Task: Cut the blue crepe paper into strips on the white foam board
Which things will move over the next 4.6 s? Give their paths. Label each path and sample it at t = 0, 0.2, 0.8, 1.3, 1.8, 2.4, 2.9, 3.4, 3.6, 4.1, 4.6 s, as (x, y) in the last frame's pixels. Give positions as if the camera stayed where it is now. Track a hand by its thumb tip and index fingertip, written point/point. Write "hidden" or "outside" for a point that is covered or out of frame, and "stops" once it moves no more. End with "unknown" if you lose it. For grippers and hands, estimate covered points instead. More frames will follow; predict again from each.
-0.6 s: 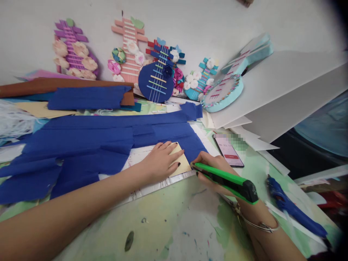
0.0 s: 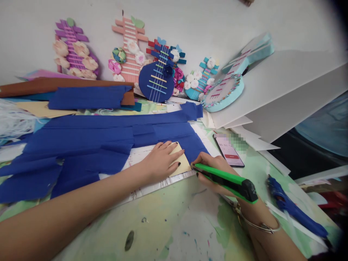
green utility knife: (224, 180) (227, 179) (225, 180) (227, 178) (228, 177) (235, 171) (231, 150) (205, 131) (194, 126) (193, 131) (191, 131)
right hand: (203, 175)/(197, 170) (204, 175)/(199, 170) (203, 176)/(198, 172) (203, 176)/(199, 171) (204, 175)/(200, 171) (207, 168)/(202, 162) (207, 140)/(205, 136) (188, 130)/(189, 127) (180, 128)/(182, 126) (182, 128)/(184, 128) (183, 126)/(183, 128)

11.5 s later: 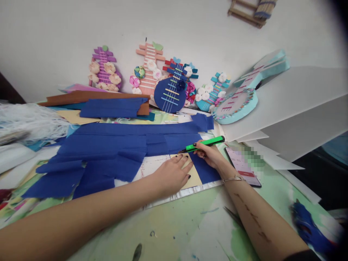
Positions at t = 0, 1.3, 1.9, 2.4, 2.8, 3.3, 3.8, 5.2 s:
green utility knife: (203, 144) (205, 144) (206, 144) (207, 144) (208, 144) (210, 143) stops
right hand: (194, 144)/(197, 147) (196, 144)/(199, 147) (197, 144)/(200, 147) (198, 144)/(201, 147) (199, 144)/(201, 146) (200, 144)/(203, 146) (202, 144)/(204, 146) (203, 144)/(207, 146)

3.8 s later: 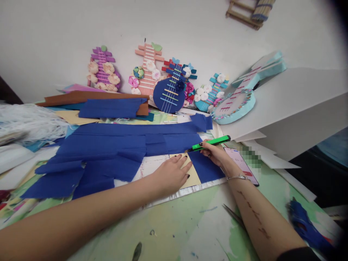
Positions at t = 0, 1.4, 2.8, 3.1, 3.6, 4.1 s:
green utility knife: (209, 143) (211, 143) (220, 140) (212, 141) (207, 144) hidden
pale yellow card template: (190, 176) (190, 176) (163, 172) (143, 179) stops
left hand: (189, 175)/(191, 163) (189, 176)/(191, 163) (180, 202)/(183, 181) (164, 199)/(166, 194) (182, 178)/(184, 171) (180, 176)/(186, 171)
right hand: (200, 144)/(203, 146) (202, 144)/(206, 146) (211, 136)/(209, 132) (205, 140)/(206, 138) (204, 143)/(205, 140) unknown

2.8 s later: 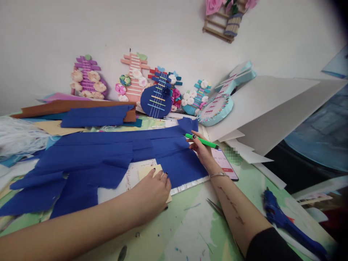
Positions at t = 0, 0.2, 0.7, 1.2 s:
green utility knife: (202, 141) (196, 143) (192, 145) hidden
pale yellow card template: (150, 176) (129, 184) (132, 186) (132, 186)
left hand: (166, 203)/(170, 183) (150, 201)/(153, 196) (169, 180)/(171, 173) (166, 178)/(172, 173)
right hand: (194, 138)/(192, 134) (189, 142)/(190, 140) (189, 145)/(190, 142) unknown

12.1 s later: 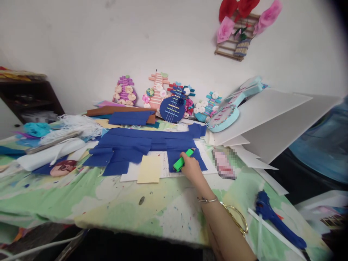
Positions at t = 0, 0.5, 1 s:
green utility knife: (184, 159) (201, 153) (205, 159)
right hand: (186, 167)/(180, 159) (206, 160)/(196, 151) (205, 156)/(201, 157)

